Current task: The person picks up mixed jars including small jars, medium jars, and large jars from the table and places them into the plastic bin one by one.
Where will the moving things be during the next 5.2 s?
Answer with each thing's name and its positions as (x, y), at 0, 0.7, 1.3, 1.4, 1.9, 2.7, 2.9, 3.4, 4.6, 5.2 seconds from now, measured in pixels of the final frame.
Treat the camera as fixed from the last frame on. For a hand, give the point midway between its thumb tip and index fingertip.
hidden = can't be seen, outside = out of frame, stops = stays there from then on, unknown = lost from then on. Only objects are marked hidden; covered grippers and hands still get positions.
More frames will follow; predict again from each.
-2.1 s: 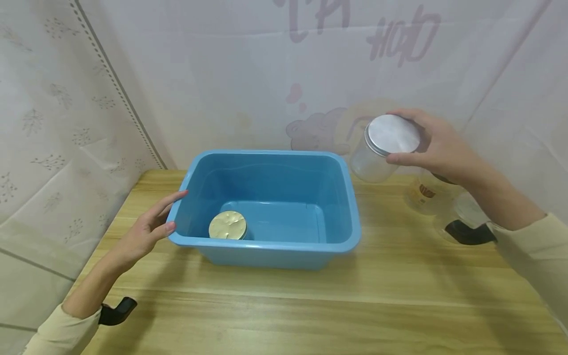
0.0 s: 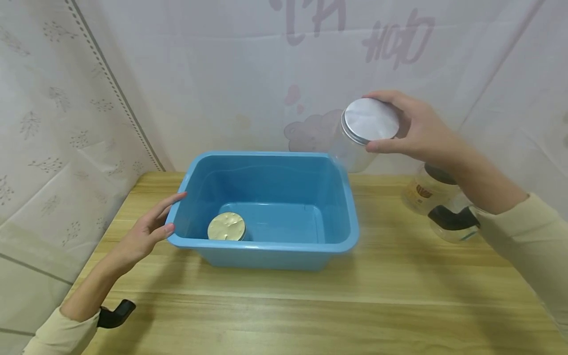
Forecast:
clear jar with silver lid: (363, 135) (349, 132) (334, 133) (333, 135) (317, 142) (294, 151) (287, 153) (277, 158) (256, 170) (244, 178)
right hand: (376, 122) (363, 120) (346, 122) (343, 125) (327, 131) (299, 138) (292, 141) (281, 145) (253, 158) (242, 165)

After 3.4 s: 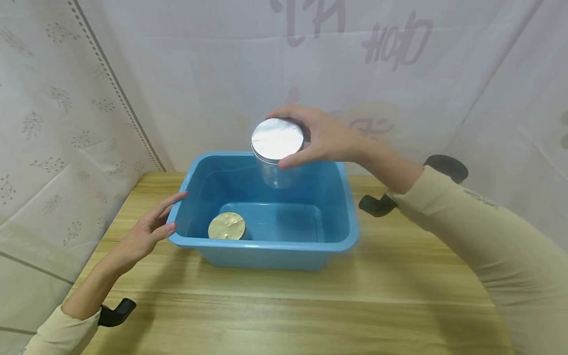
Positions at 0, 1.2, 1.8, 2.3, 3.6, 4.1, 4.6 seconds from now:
clear jar with silver lid: (278, 153) (256, 165) (245, 173) (243, 180) (237, 192) (241, 202) (241, 202)
right hand: (281, 143) (254, 156) (242, 164) (244, 174) (241, 189) (236, 185) (235, 182)

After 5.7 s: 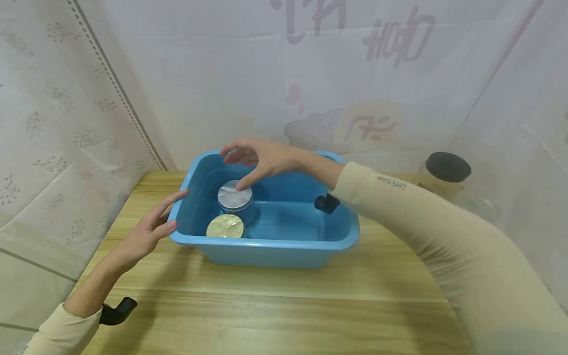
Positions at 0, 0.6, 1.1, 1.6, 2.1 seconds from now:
right hand: (238, 169) (253, 156) (275, 143) (302, 138) (324, 136)

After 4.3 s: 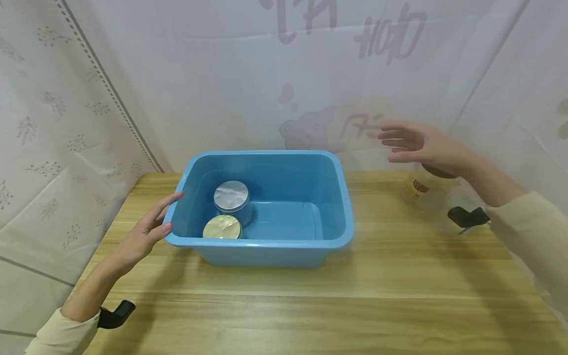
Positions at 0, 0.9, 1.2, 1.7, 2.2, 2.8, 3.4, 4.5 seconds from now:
clear jar with transparent lid: (458, 212) (458, 212) (458, 212) (458, 212) (458, 212) (461, 212) (462, 211) (475, 202)
right hand: (396, 143) (447, 153) (467, 156) (487, 168) (486, 185) (479, 198) (479, 198) (499, 185)

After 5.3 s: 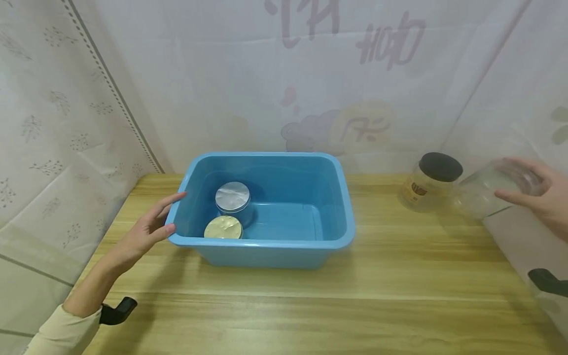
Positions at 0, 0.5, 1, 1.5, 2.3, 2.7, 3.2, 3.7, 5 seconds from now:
clear jar with transparent lid: (489, 191) (490, 182) (490, 175) (481, 168) (454, 160) (439, 158) (428, 154) (412, 147) (376, 135)
right hand: (514, 177) (510, 169) (511, 159) (500, 153) (466, 149) (450, 147) (436, 143) (422, 135) (387, 122)

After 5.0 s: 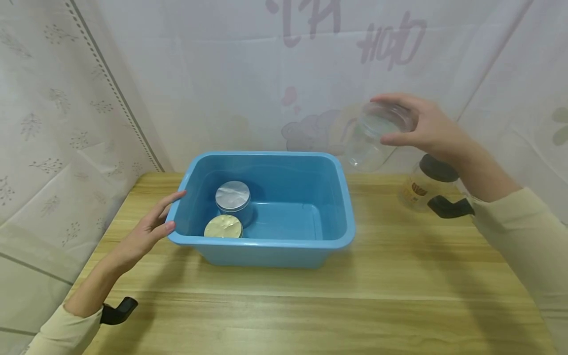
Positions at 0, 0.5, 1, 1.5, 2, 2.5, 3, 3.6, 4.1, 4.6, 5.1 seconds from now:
clear jar with transparent lid: (377, 135) (359, 139) (346, 142) (334, 147) (321, 151) (311, 154) (300, 161) (282, 178) (270, 189) (263, 195) (257, 205)
right hand: (388, 122) (368, 127) (355, 130) (339, 135) (326, 142) (315, 146) (302, 153) (284, 176) (272, 188) (264, 194) (260, 202)

